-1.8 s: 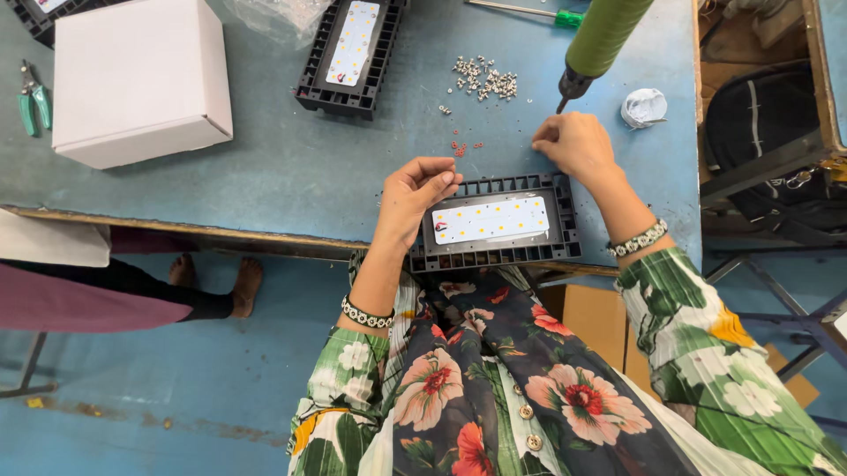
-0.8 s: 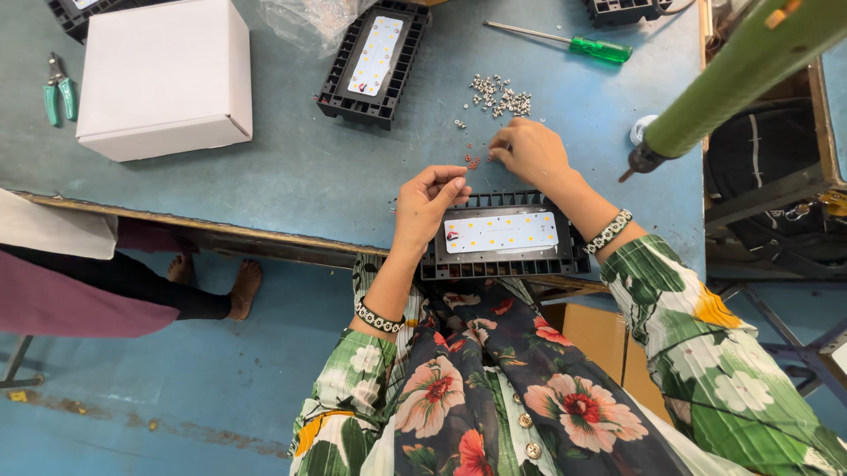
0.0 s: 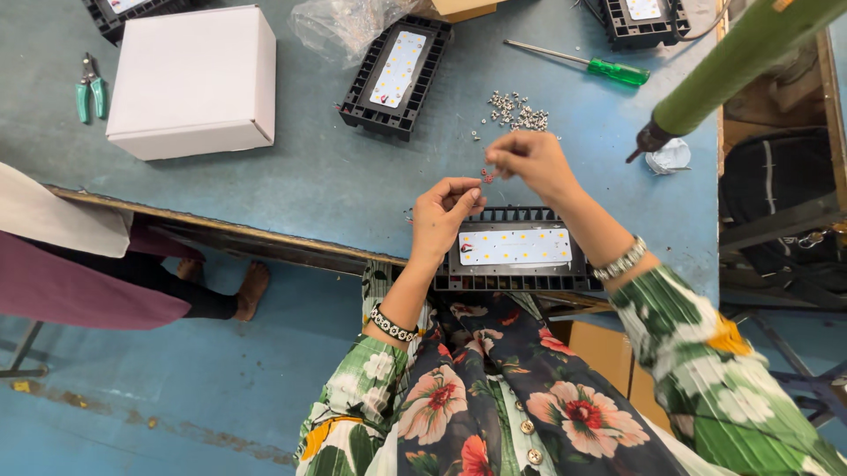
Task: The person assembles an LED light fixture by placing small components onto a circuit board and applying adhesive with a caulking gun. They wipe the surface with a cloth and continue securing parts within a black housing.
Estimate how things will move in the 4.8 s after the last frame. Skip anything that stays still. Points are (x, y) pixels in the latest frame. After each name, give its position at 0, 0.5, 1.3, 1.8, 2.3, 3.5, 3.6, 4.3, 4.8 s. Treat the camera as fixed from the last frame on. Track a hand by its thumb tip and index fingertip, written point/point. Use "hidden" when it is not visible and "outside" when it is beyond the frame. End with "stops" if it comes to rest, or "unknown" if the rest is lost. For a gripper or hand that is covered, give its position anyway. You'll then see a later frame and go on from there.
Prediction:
right hand: (491, 155)/(490, 156) (489, 188)/(487, 186) (516, 168)/(510, 169) (491, 190)/(491, 188) (494, 189)/(493, 183) (540, 135)/(539, 125) (538, 134)/(535, 129) (531, 157)/(531, 150) (533, 157)/(535, 153)

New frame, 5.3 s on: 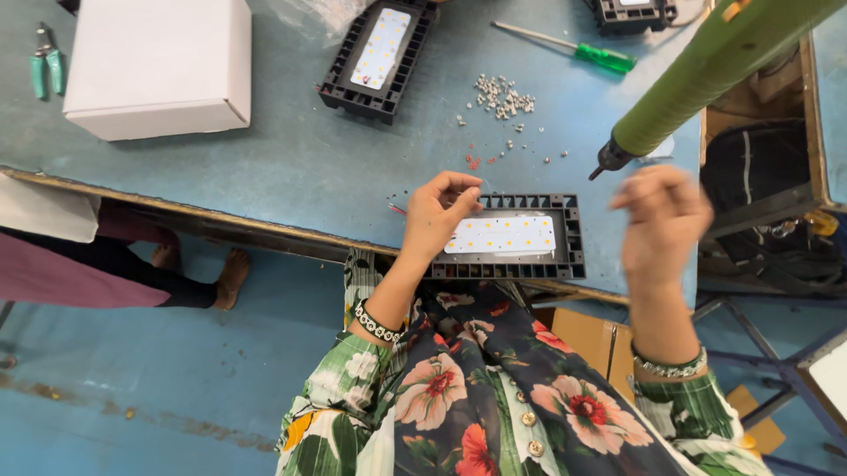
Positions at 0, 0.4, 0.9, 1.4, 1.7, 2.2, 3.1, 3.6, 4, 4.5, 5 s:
left hand: (474, 191)/(478, 185) (502, 216)/(507, 206) (509, 220)/(515, 207) (482, 173)/(484, 159) (473, 170)/(474, 154) (468, 161)/(468, 157) (479, 145)/(483, 146) (485, 152)/(486, 152) (486, 155)/(487, 154) (489, 156)/(489, 154) (492, 161)/(491, 159)
right hand: (641, 184)/(643, 186) (519, 226)/(520, 219) (521, 220)/(524, 210) (587, 182)/(587, 175) (571, 171)/(570, 166) (508, 154)/(507, 146) (501, 145)/(500, 139) (495, 158)/(495, 155) (495, 159)/(497, 157) (499, 156)/(498, 150) (578, 128)/(575, 122)

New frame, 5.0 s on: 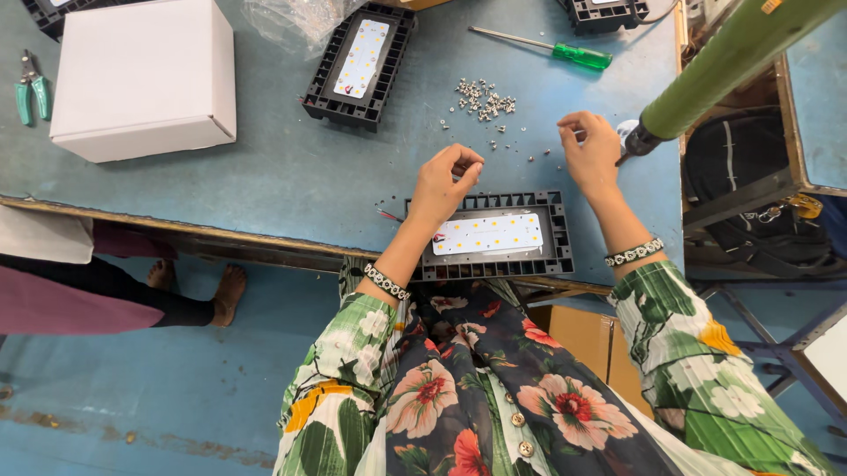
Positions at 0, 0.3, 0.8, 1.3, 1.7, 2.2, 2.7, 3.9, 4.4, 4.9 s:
right hand: (563, 128)/(560, 123) (550, 143)/(545, 138) (518, 140)/(516, 131) (504, 131)/(502, 128) (510, 135)/(506, 131) (503, 131)/(503, 128) (489, 146)/(489, 141) (483, 158)/(484, 155) (487, 154)/(488, 149) (490, 146)/(491, 141)

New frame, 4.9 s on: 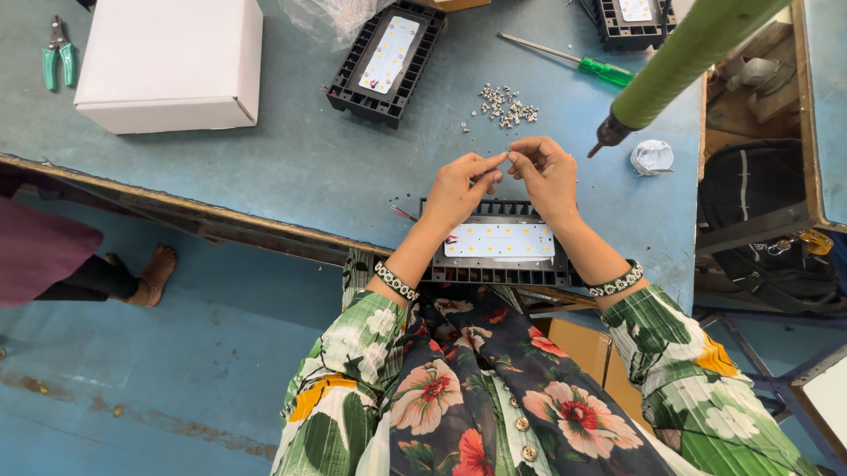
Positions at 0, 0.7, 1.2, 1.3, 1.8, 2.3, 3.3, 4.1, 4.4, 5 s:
left hand: (496, 174)/(505, 154) (489, 165)/(490, 163) (492, 171)/(492, 163) (492, 172)/(491, 164) (488, 170)/(490, 162) (488, 172)/(488, 164) (484, 165)/(485, 157) (491, 171)/(494, 163) (499, 172)/(500, 162) (480, 233)/(478, 223)
right hand: (512, 154)/(513, 149) (634, 185)/(632, 189) (592, 174)/(594, 171) (588, 175)/(587, 170) (528, 160)/(529, 154) (513, 158)/(517, 154) (497, 173)/(497, 170) (501, 169)/(501, 166) (505, 169)/(506, 170) (563, 242)/(561, 230)

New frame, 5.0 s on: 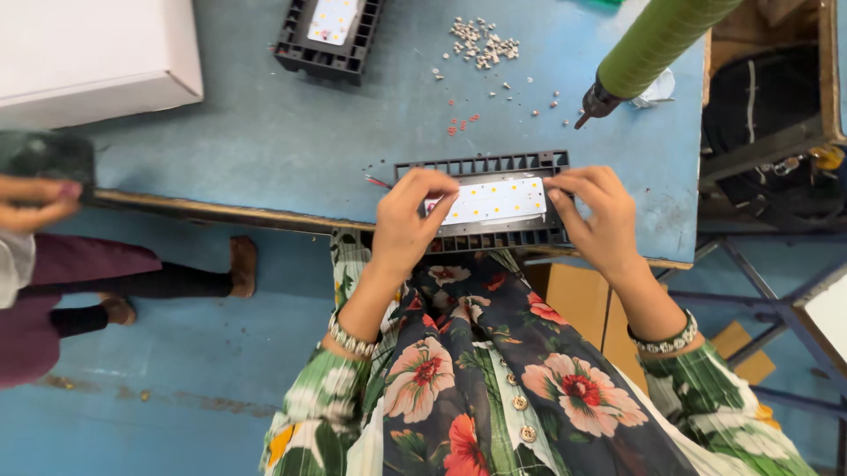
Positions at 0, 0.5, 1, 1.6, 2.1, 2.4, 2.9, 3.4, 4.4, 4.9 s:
left hand: (454, 196)/(451, 186) (441, 216)/(436, 207) (441, 219)/(437, 207) (441, 222)/(437, 214) (441, 222)/(436, 213) (452, 212)/(447, 202) (475, 182)/(476, 164) (478, 184)/(477, 174) stops
right hand: (550, 193)/(547, 180) (540, 224)/(536, 207) (540, 222)/(536, 210) (539, 224)/(535, 214) (540, 223)/(535, 214) (541, 222)/(537, 213) (554, 222)/(561, 206) (556, 222)/(562, 207) (560, 220)/(564, 206) (754, 109)/(793, 81)

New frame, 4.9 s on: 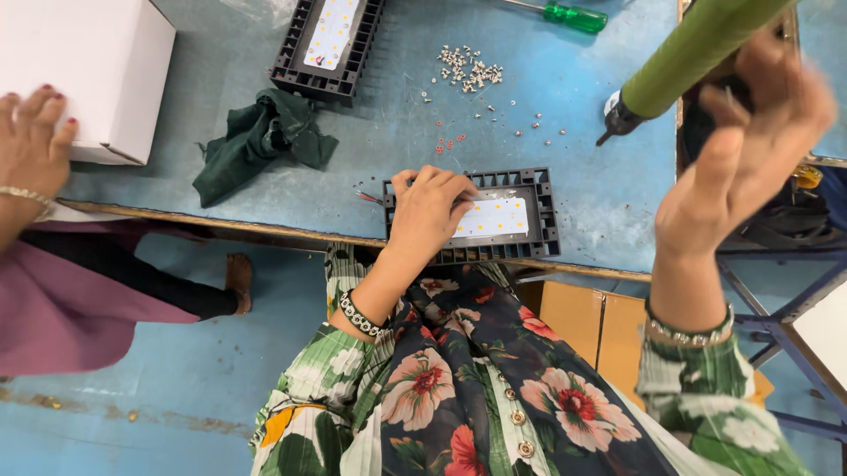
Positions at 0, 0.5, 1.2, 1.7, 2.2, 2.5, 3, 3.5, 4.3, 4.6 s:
green electric screwdriver: (695, 50) (569, 69) (559, 81) (553, 80) (544, 82) (533, 89) (567, 74) (776, 122) (795, 162) (771, 162)
right hand: (720, 133)/(756, 108) (622, 42)/(621, 12) (623, 116)/(525, 103) (620, 111)/(522, 103) (614, 110)/(516, 104) (602, 117)/(507, 116) (666, 92)/(547, 96) outside/(734, 112) (839, 223)/(717, 193) (816, 217)/(696, 194)

